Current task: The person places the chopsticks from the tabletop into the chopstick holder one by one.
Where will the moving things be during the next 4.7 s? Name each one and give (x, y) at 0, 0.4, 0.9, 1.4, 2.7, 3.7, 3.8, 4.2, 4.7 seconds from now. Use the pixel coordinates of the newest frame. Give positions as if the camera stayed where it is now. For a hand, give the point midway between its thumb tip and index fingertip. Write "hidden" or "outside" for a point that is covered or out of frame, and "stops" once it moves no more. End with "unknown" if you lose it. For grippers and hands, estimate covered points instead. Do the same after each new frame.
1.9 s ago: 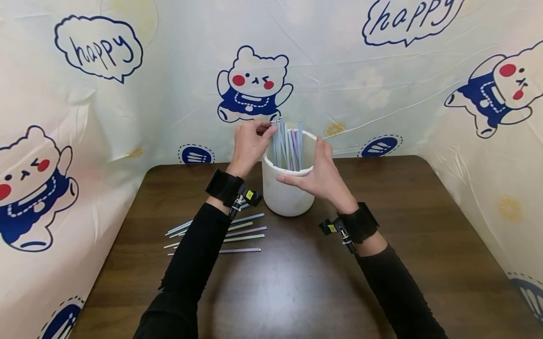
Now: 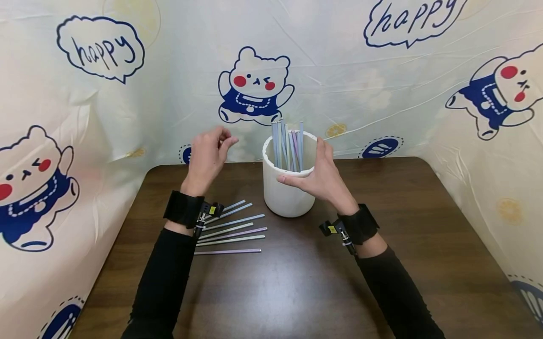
blue wrapped straw-like chopstick: (213, 177) (223, 135) (275, 110) (283, 133) (285, 153) hidden hidden hidden hidden
left hand: (231, 139) (232, 90) (266, 50) (284, 85) (289, 126) (239, 182) (237, 196) (238, 205) (238, 206)

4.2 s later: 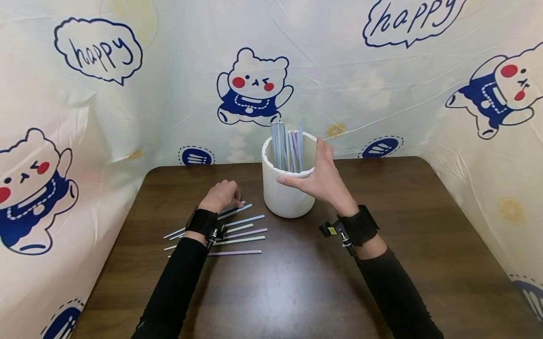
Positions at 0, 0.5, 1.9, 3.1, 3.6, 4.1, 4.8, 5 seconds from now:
blue wrapped straw-like chopstick: (206, 219) (207, 220) (194, 145) (270, 128) (271, 143) (273, 152) stops
left hand: (237, 206) (238, 207) (226, 93) (267, 86) (269, 105) (268, 122) (268, 128) (252, 125)

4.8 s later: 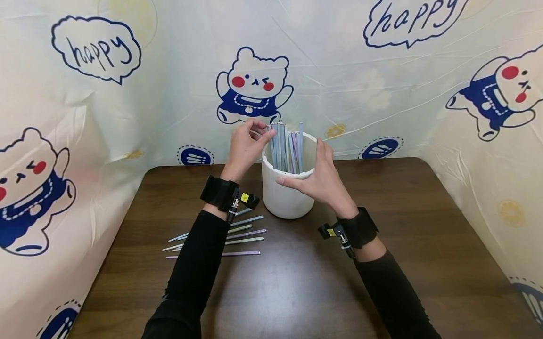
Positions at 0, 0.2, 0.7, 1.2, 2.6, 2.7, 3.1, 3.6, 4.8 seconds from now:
blue wrapped straw-like chopstick: (238, 214) (238, 214) (238, 214) (211, 225) (217, 141) (215, 130) (252, 126) (268, 142) (272, 155)
left hand: (268, 128) (252, 125) (245, 199) (247, 213) (229, 123) (221, 111) (240, 92) (264, 106) (270, 132)

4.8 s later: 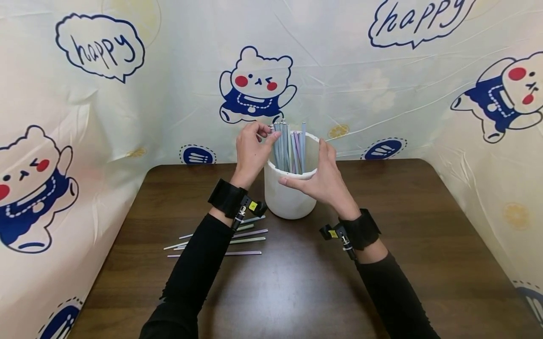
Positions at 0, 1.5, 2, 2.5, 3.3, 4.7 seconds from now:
blue wrapped straw-like chopstick: (243, 222) (222, 228) (218, 219) (214, 192) (252, 120) (284, 146)
left hand: (273, 132) (259, 223) (255, 205) (253, 171) (265, 106) (290, 115)

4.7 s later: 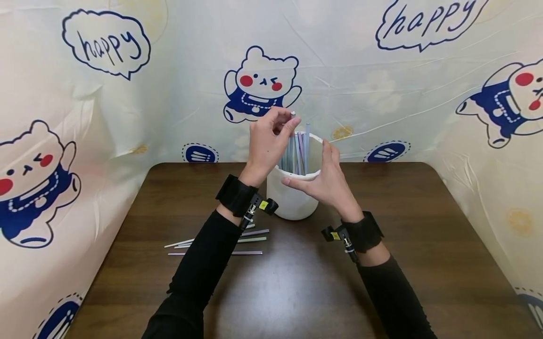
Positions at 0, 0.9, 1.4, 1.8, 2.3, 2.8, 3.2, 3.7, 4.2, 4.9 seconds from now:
green wrapped straw-like chopstick: (187, 241) (187, 241) (187, 241) (187, 241) (211, 235) (210, 215) (221, 191) (231, 150) (267, 113) (296, 137)
left hand: (295, 116) (290, 122) (255, 123) (246, 215) (247, 229) (242, 202) (246, 176) (234, 121) (245, 75) (297, 102)

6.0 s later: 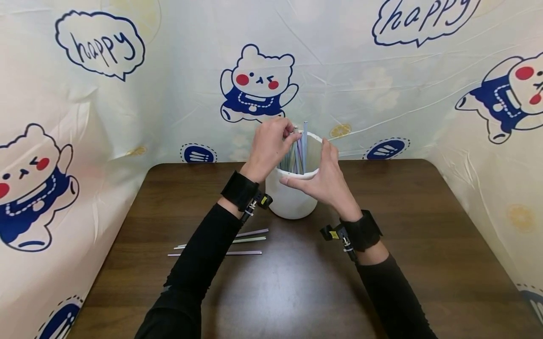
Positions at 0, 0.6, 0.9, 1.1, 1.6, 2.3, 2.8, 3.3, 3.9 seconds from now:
purple wrapped straw-like chopstick: (235, 235) (235, 235) (235, 235) (227, 238) (227, 238) (220, 205) (233, 173) (244, 123) (275, 130)
left hand: (296, 135) (249, 147) (257, 210) (263, 231) (263, 234) (257, 190) (260, 151) (251, 83) (273, 90)

